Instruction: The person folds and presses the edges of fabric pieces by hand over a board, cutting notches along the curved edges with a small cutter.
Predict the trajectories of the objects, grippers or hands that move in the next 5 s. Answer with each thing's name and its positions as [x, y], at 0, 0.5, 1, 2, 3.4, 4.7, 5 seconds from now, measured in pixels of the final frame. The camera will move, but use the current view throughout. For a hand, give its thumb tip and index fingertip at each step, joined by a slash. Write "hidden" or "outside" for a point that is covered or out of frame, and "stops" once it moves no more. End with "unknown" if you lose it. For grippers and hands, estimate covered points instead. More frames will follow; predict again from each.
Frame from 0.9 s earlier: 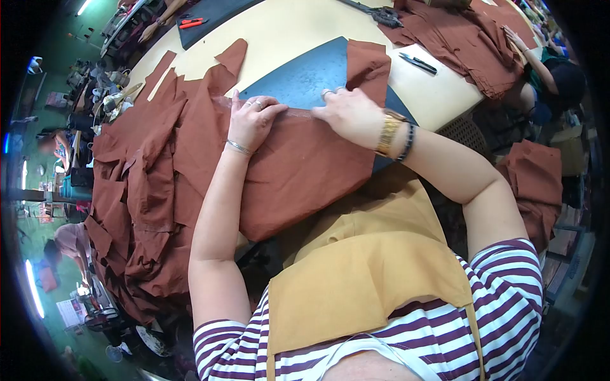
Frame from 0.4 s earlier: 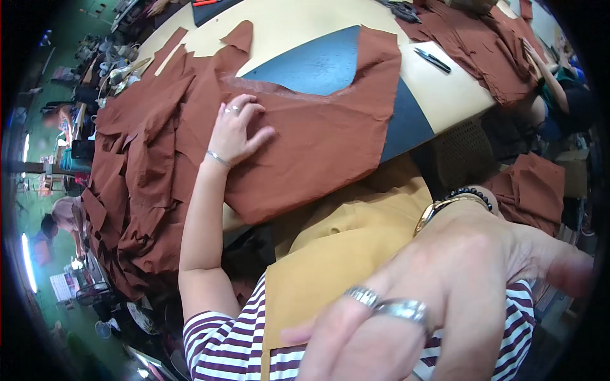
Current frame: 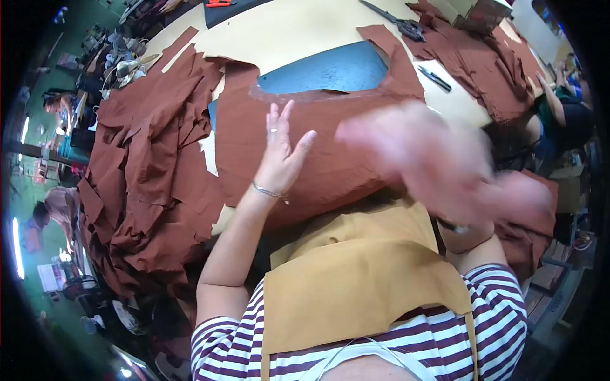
rust-brown fabric piece with curved neckline: [315, 152] [346, 151] [353, 152] [350, 153] [342, 161] [332, 163] [330, 160]
left hand: [313, 141]/[291, 105] [318, 208]/[291, 168] [316, 122]/[316, 111] [300, 140]/[306, 129] [265, 161]/[267, 158] [247, 160]/[247, 155] [242, 162]/[235, 155]
right hand: [396, 216]/[336, 143] [373, 104]/[366, 71] [347, 110]/[338, 87] [345, 109]/[351, 77] [303, 184]/[291, 148] [283, 195]/[261, 153] [299, 188]/[288, 149]

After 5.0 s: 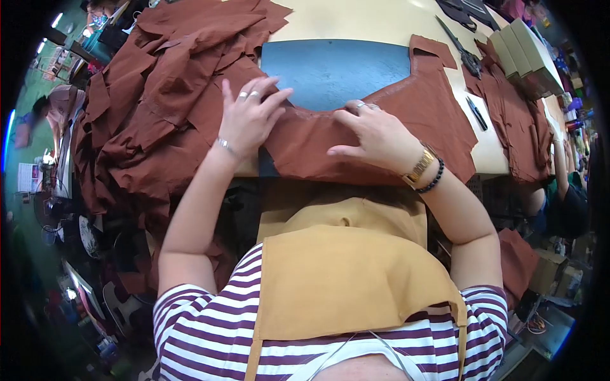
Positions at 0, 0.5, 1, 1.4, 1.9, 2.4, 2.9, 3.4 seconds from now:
rust-brown fabric piece with curved neckline: [362, 143] [344, 141] [129, 268] [81, 303] [148, 281] stops
rust-brown fabric piece: hidden [215, 116] [215, 116] [215, 116] [215, 116] [215, 116] [240, 49] [361, 75]
left hand: [285, 108]/[280, 99] [265, 158]/[262, 157] [83, 298]/[80, 286] [82, 251]/[80, 248] [190, 224]/[179, 229] [172, 73]/[158, 64] [327, 11]/[329, 3] [361, 93]/[341, 43]
right hand: [334, 155]/[335, 115] [323, 159]/[323, 125] [383, 103]/[384, 87] [384, 103]/[383, 87] [382, 106]/[383, 90] [382, 107]/[387, 92] [386, 103]/[390, 89] [482, 112]/[468, 96]

